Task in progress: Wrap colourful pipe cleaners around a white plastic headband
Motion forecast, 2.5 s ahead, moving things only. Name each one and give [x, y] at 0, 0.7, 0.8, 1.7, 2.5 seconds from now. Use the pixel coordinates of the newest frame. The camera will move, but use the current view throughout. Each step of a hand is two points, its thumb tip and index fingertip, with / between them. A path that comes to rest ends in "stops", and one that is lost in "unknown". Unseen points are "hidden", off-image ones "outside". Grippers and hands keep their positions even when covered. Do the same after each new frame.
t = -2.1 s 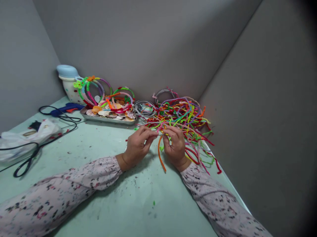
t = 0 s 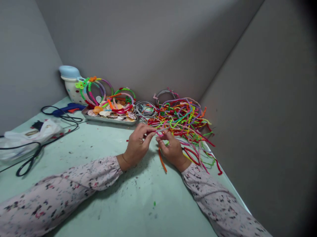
pink pipe cleaner: [160, 134] [156, 132] [156, 131] [175, 150] [170, 158]
white plastic headband: [157, 133] [152, 125] [153, 125] [161, 133] [158, 133]
left hand: [154, 132]/[156, 131] [150, 128]/[150, 128] [150, 128]/[150, 128] [156, 135]/[158, 136] [156, 136]/[159, 137]
right hand: [159, 140]/[159, 131] [157, 148]/[156, 143] [154, 150]/[151, 147] [161, 142]/[161, 139] [162, 140]/[159, 135]

